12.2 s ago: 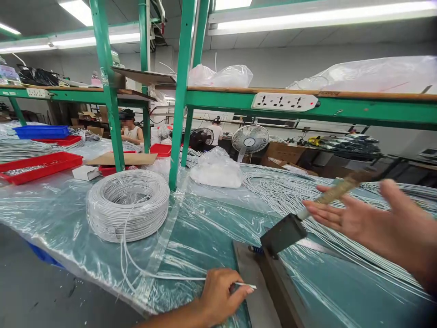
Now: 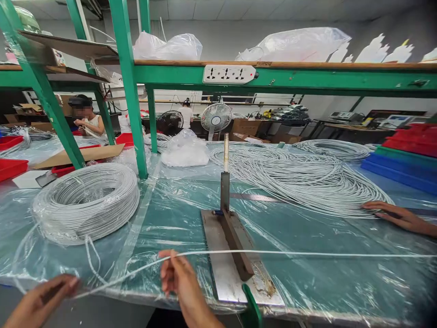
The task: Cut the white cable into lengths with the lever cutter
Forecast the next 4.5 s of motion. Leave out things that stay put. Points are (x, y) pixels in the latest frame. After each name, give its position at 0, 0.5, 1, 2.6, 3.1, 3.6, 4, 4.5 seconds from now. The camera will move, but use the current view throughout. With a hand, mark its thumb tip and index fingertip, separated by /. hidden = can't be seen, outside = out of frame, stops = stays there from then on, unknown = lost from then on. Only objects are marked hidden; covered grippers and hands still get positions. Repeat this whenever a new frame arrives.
white cable: (147, 266) (168, 251) (165, 244) (166, 268) (163, 271) (132, 290) (125, 297) (99, 315)
metal cutter lever with brass-coloured handle: (225, 171) (225, 171) (225, 171) (272, 256) (265, 280) (259, 199) (229, 170) (222, 172)

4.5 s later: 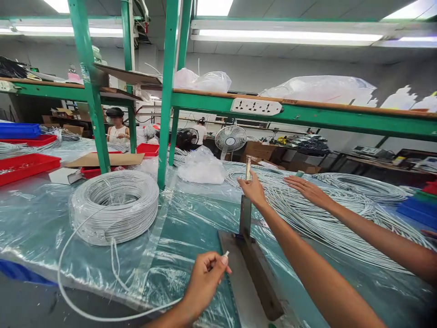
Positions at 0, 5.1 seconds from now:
white cable: (133, 317) (168, 253)
left hand: (228, 254)/(229, 275) (239, 266)/(242, 271)
right hand: (237, 175)/(245, 171) (246, 167)/(244, 173)

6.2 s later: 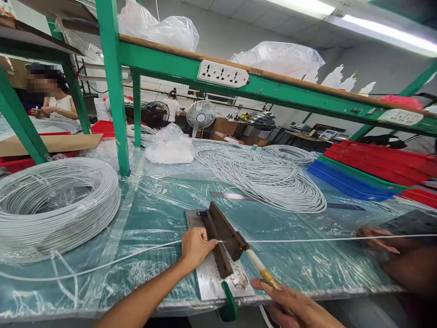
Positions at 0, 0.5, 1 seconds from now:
white cable: (140, 252) (141, 251) (127, 259)
left hand: (215, 240)/(203, 244) (215, 240)/(204, 244) (208, 235)/(201, 243)

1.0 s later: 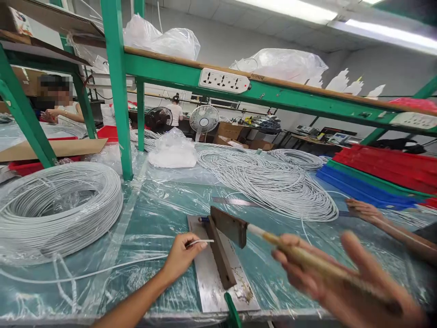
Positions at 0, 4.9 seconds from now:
white cable: (126, 263) (234, 249)
metal cutter lever with brass-coloured handle: (254, 230) (217, 176)
left hand: (208, 241)/(201, 250) (220, 249)/(217, 258)
right hand: (322, 232)/(275, 235) (173, 223)/(158, 236)

